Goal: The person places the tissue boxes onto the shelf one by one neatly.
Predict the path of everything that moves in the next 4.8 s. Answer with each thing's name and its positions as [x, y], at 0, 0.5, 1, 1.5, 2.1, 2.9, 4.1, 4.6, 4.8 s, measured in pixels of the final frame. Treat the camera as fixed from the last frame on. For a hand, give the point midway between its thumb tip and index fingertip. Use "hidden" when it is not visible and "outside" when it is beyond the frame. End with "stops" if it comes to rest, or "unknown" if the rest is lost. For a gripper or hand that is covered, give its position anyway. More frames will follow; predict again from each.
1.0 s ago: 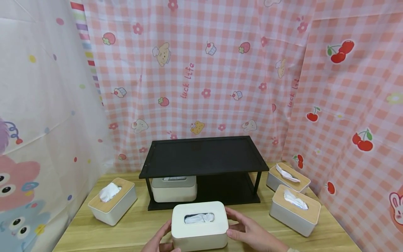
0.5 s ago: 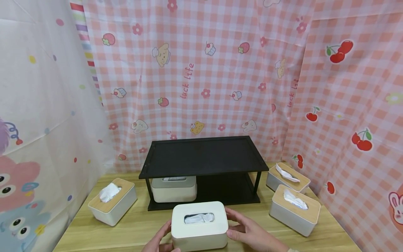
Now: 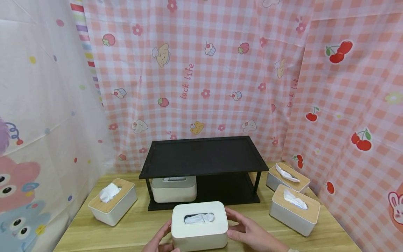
all-white tissue box: [200, 225] [200, 225] [200, 225] [201, 224] [201, 224] [204, 220] [217, 209] [222, 207] [224, 205]
right hand: [223, 212] [224, 213] [224, 213] [223, 214] [223, 213] [226, 210] [237, 201] [241, 199] [241, 198]

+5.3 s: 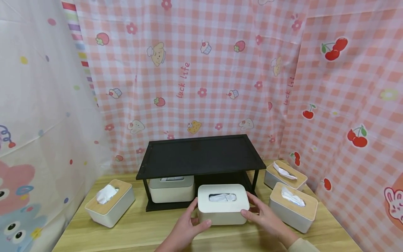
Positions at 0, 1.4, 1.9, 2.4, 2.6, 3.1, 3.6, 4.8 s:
all-white tissue box: [223, 204] [223, 203] [223, 202] [223, 199] [223, 198] [223, 196] [223, 194] [221, 189]
left hand: [203, 204] [203, 213] [202, 210] [204, 206] [204, 205] [203, 202] [203, 199] [205, 194]
right hand: [241, 197] [243, 203] [242, 201] [242, 198] [242, 197] [241, 194] [241, 192] [239, 187]

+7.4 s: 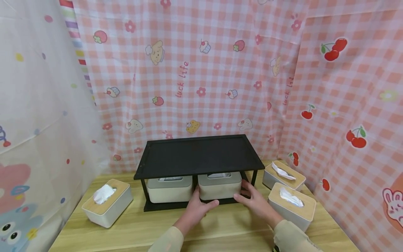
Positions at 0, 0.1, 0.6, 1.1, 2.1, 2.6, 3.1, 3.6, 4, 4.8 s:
left hand: [207, 188] [207, 188] [204, 197] [191, 208] [155, 214] [136, 218] [117, 216] [101, 214] [96, 205] [102, 199]
right hand: [237, 184] [237, 185] [236, 188] [233, 195] [221, 198] [212, 200] [204, 201] [192, 205] stops

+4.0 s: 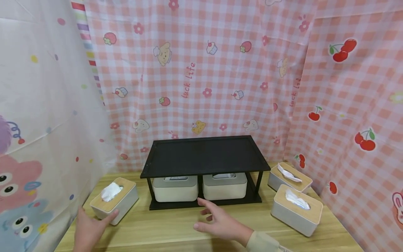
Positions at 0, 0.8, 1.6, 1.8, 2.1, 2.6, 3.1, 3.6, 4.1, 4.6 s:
tissue box with wooden lid: [115, 200] [116, 200] [122, 214] [128, 217] [130, 219] [142, 227] [171, 228] [190, 227] [195, 228] [194, 228]
left hand: [103, 202] [109, 197] [111, 209] [117, 211] [120, 214] [131, 219] [158, 223] [175, 223] [178, 227] [177, 226]
right hand: [195, 205] [198, 206] [195, 207] [192, 208] [191, 209] [192, 211] [198, 216] [206, 217] [212, 217] [212, 217]

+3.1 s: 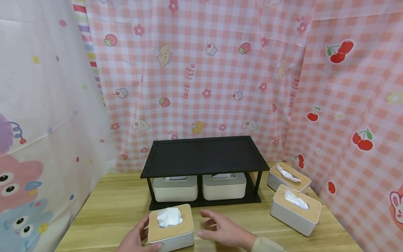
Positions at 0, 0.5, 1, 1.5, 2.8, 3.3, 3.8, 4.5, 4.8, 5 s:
tissue box with wooden lid: [171, 228] [190, 226] [194, 227] [194, 227] [195, 224] [196, 225] [195, 223] [193, 220] [191, 217] [189, 216]
left hand: [158, 222] [175, 223] [178, 227] [176, 226] [178, 231] stops
right hand: [198, 216] [206, 217] [211, 217] [211, 217] [211, 214] [211, 214] [212, 214] [211, 212] [210, 210] [209, 207]

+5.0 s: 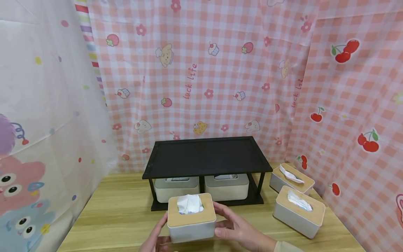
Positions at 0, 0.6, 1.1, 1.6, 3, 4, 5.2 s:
tissue box with wooden lid: [191, 217] [187, 212] [184, 202] [180, 184] [176, 164] [175, 159] [168, 154]
left hand: [173, 225] [168, 217] [165, 208] [162, 189] [162, 163] [159, 160] [151, 154]
right hand: [211, 209] [210, 203] [209, 193] [205, 176] [193, 156] [191, 156] [184, 155]

